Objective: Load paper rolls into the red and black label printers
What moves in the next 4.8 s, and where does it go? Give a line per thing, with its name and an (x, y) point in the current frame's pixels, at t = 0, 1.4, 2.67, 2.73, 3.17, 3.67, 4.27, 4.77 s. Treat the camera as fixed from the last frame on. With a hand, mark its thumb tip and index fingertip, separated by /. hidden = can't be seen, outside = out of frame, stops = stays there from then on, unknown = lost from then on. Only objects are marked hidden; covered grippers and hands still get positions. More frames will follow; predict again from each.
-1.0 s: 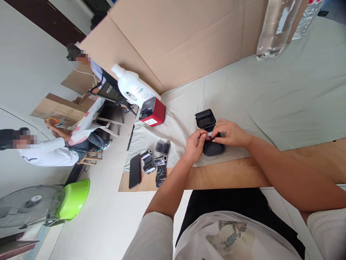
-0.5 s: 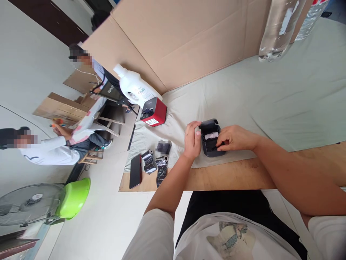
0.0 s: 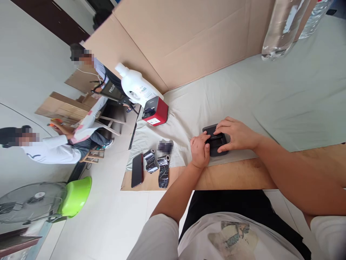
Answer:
black label printer: (215, 142) (282, 65) (284, 68) stops
red and black label printer: (155, 111) (155, 111) (157, 110) (160, 111) (216, 122) (214, 125) (211, 127) (212, 125)
left hand: (208, 144)/(211, 137) (199, 136)/(199, 136) (160, 110)/(141, 110) (162, 110)/(143, 108) (232, 142)/(200, 124) (204, 143)/(194, 134) (200, 135)/(194, 122) (214, 121)/(217, 118)
right hand: (217, 151)/(214, 136) (271, 82)/(281, 59) (210, 138)/(208, 130) (209, 137)/(208, 129) unknown

